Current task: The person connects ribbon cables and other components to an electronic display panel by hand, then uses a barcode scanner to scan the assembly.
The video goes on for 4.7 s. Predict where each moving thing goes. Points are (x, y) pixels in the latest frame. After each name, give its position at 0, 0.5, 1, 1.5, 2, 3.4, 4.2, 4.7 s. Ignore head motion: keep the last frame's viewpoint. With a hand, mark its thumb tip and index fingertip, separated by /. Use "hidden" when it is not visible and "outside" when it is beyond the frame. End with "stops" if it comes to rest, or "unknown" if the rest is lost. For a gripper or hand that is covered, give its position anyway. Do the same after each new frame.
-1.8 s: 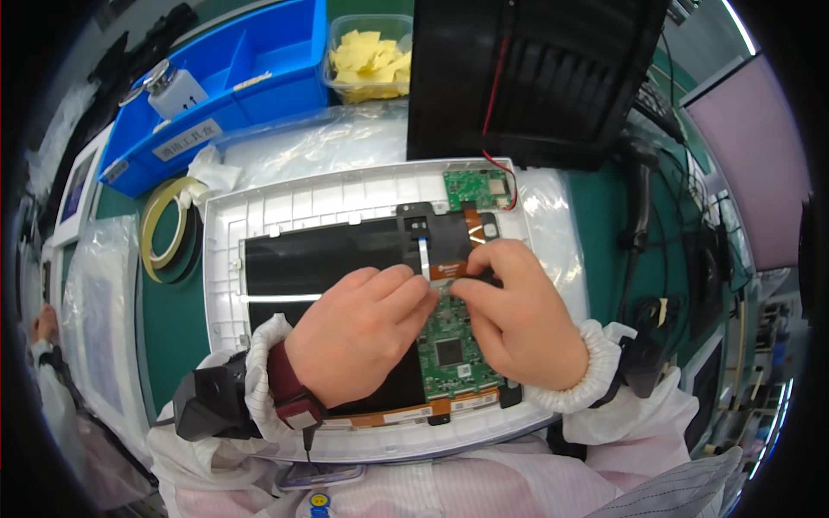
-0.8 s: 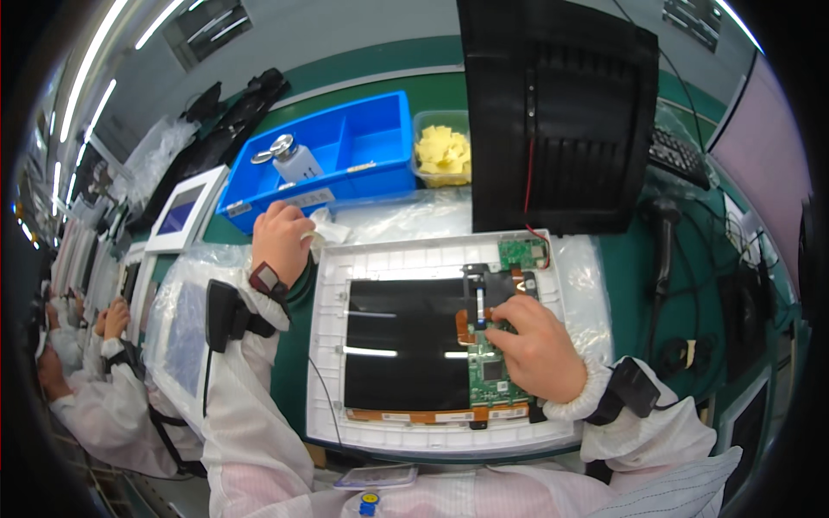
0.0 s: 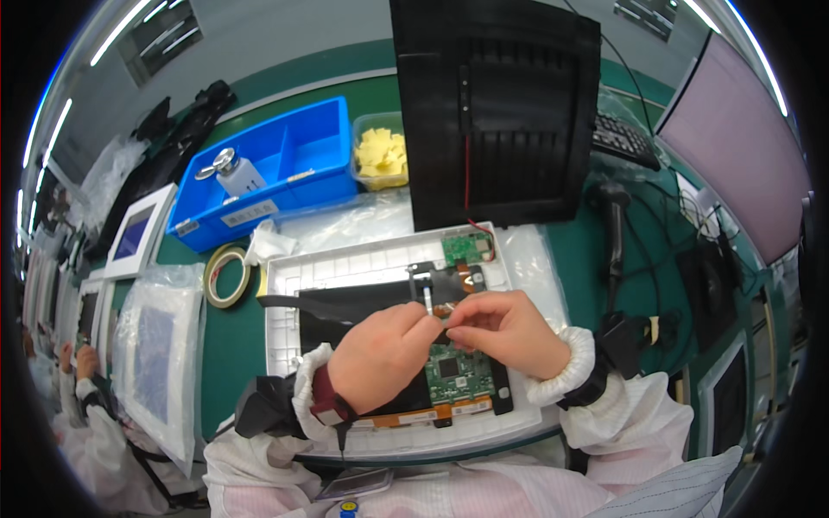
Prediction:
roll of black tape with yellow-backed loose strip: (308, 306) (296, 336) (300, 335) (279, 336) (234, 276) stops
small black tape piece: hidden hidden hidden (439, 360) (441, 358) (435, 350) (445, 331) (444, 316)
small yellow backing paper: hidden hidden hidden hidden (437, 352) (433, 347) (420, 324) hidden
left hand: (428, 347)/(431, 336) (425, 346)/(424, 340) (430, 353)/(432, 347) (402, 314)/(404, 315) (427, 364)/(427, 357) (426, 360)/(428, 351) (405, 334)/(405, 329) (361, 159)/(359, 157)
right hand: (452, 338)/(447, 329) (445, 348)/(442, 335) (442, 356)/(442, 345) (449, 364)/(443, 359) (450, 356)/(442, 352) (443, 360)/(443, 350) (450, 340)/(447, 333) (452, 324)/(447, 323)

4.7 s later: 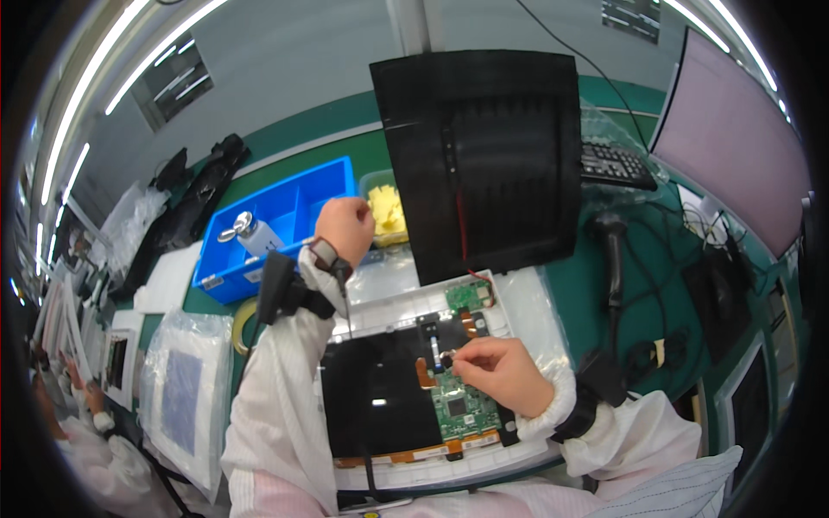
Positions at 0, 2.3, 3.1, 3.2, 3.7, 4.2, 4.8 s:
small black tape piece: (448, 359) (435, 377) (438, 378) stops
left hand: (367, 217)/(365, 215) (405, 403)/(426, 389) (411, 409)/(434, 389) (412, 408)/(433, 388) (414, 410)/(438, 391) (412, 408)/(438, 389) (420, 405)/(443, 382)
right hand: (455, 366)/(451, 365) (446, 379)/(449, 371) (447, 385)/(452, 376) (447, 384)/(452, 375) (446, 382)/(451, 373) (445, 373)/(456, 362) (471, 391)/(455, 381)

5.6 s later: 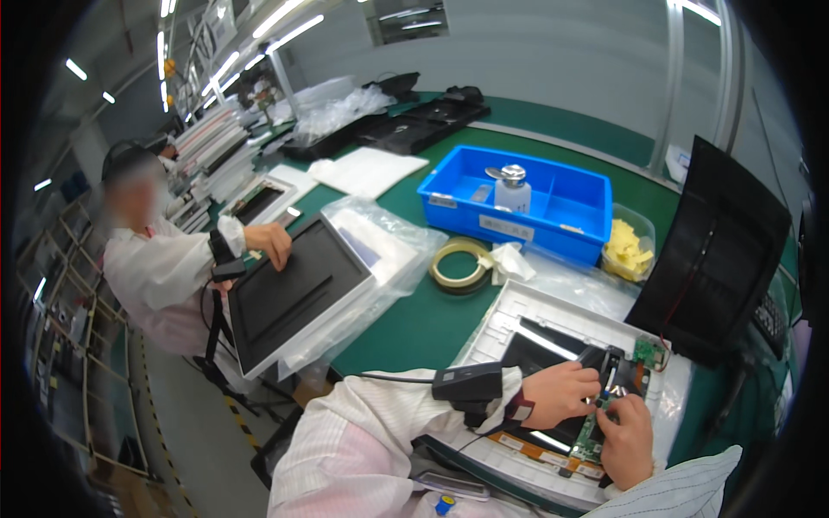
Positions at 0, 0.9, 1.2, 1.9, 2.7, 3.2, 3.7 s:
roll of black tape with yellow-backed loose strip: (461, 265) (461, 265) (461, 265) (461, 265) (461, 265) (512, 298) (578, 341)
left hand: (569, 415)/(583, 411) (576, 411)/(581, 405) (579, 409)/(585, 403) (577, 384)/(582, 386) (545, 292)/(557, 289) (480, 260)/(487, 257) (547, 339)/(553, 332)

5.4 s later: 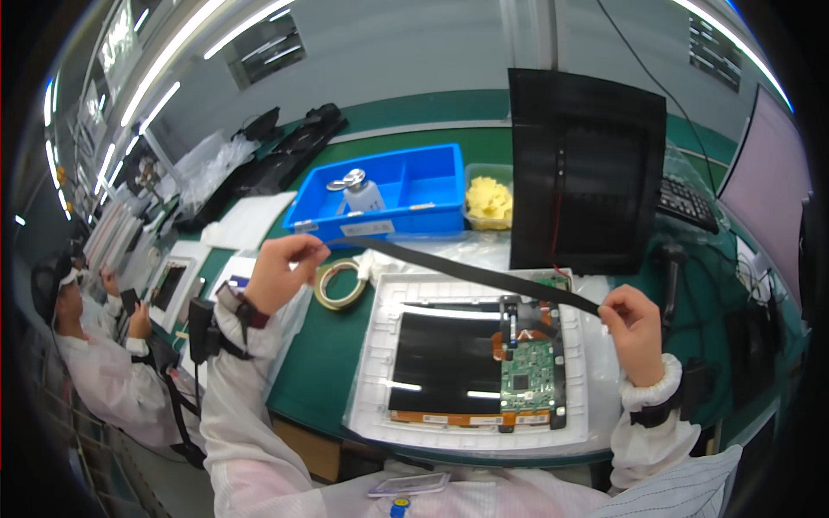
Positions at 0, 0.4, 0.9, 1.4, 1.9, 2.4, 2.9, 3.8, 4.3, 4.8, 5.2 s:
roll of black tape with yellow-backed loose strip: (453, 269) (483, 382) (384, 342) (376, 339) (374, 342) (373, 344) (377, 339) (310, 234) (345, 275) stops
longer black tape piece: hidden hidden hidden hidden hidden hidden hidden (520, 351) (521, 378) (516, 388) (515, 386)
left hand: (319, 255)/(318, 250) (405, 395)/(420, 346) (487, 412)/(485, 412) (487, 410)/(482, 409) (486, 413)/(482, 411) (490, 412)/(489, 408) (493, 415)/(496, 410) (401, 194)/(396, 176) (507, 380)/(515, 374) (507, 397)/(511, 394) (506, 397)/(508, 397)
right hand: (597, 315)/(602, 316) (575, 367)/(579, 364) (551, 402)/(556, 400) (543, 404)/(549, 401) (542, 404)/(549, 403) (543, 404)/(551, 403) (517, 419)/(522, 407) (531, 359)/(523, 356) (527, 380)/(525, 378) (523, 395)/(522, 390) (521, 396)/(522, 391)

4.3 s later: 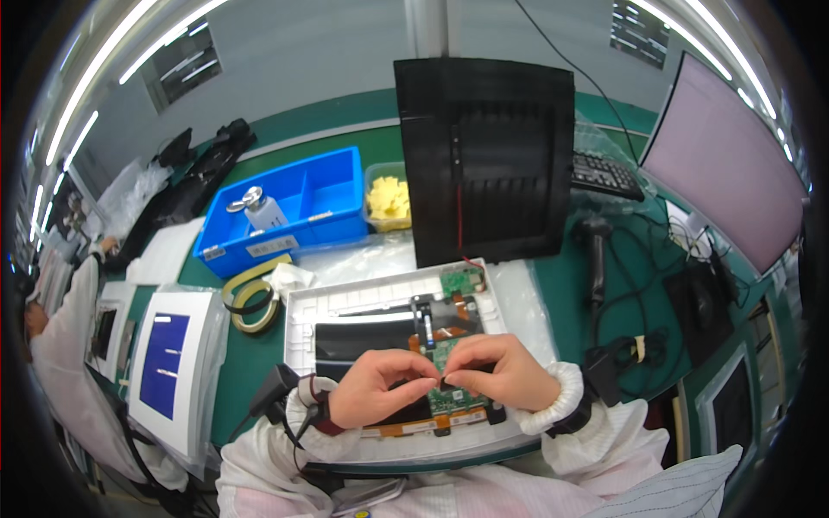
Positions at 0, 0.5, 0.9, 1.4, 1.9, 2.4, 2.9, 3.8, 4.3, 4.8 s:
longer black tape piece: (443, 381) (441, 391) (439, 389) (436, 378) (437, 377) (454, 350) (512, 302) (463, 326) (440, 365) (435, 375)
longer yellow backing paper: hidden hidden hidden hidden (434, 378) (425, 352) (370, 187) hidden hidden hidden
left hand: (428, 385)/(437, 377) (433, 402)/(437, 397) (432, 402)/(435, 401) (427, 385)/(431, 380) (430, 387)/(432, 378) (404, 357)/(405, 352) (358, 189)/(356, 190) (456, 344)/(458, 333) (410, 367)/(407, 359) (402, 382)/(397, 371)
right hand: (450, 382)/(447, 380) (449, 397)/(447, 393) (448, 399)/(447, 393) (444, 388)/(450, 375) (445, 385)/(445, 376) (469, 354)/(463, 354) (521, 301)/(510, 298) (465, 336)/(460, 332) (464, 364)/(460, 343) (464, 379)/(470, 375)

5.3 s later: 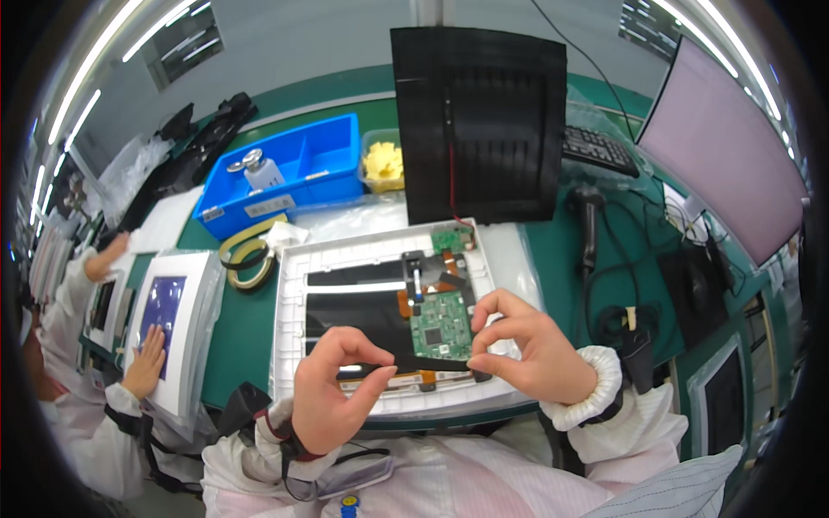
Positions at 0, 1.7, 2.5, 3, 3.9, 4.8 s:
longer black tape piece: (431, 365) (444, 370) (442, 369) (442, 370) (439, 370) (447, 371)
left hand: (390, 370)/(381, 362) (415, 374)/(409, 373) (414, 372)/(408, 371) (414, 372)/(409, 373) (408, 373)/(397, 369) (438, 424)/(443, 383)

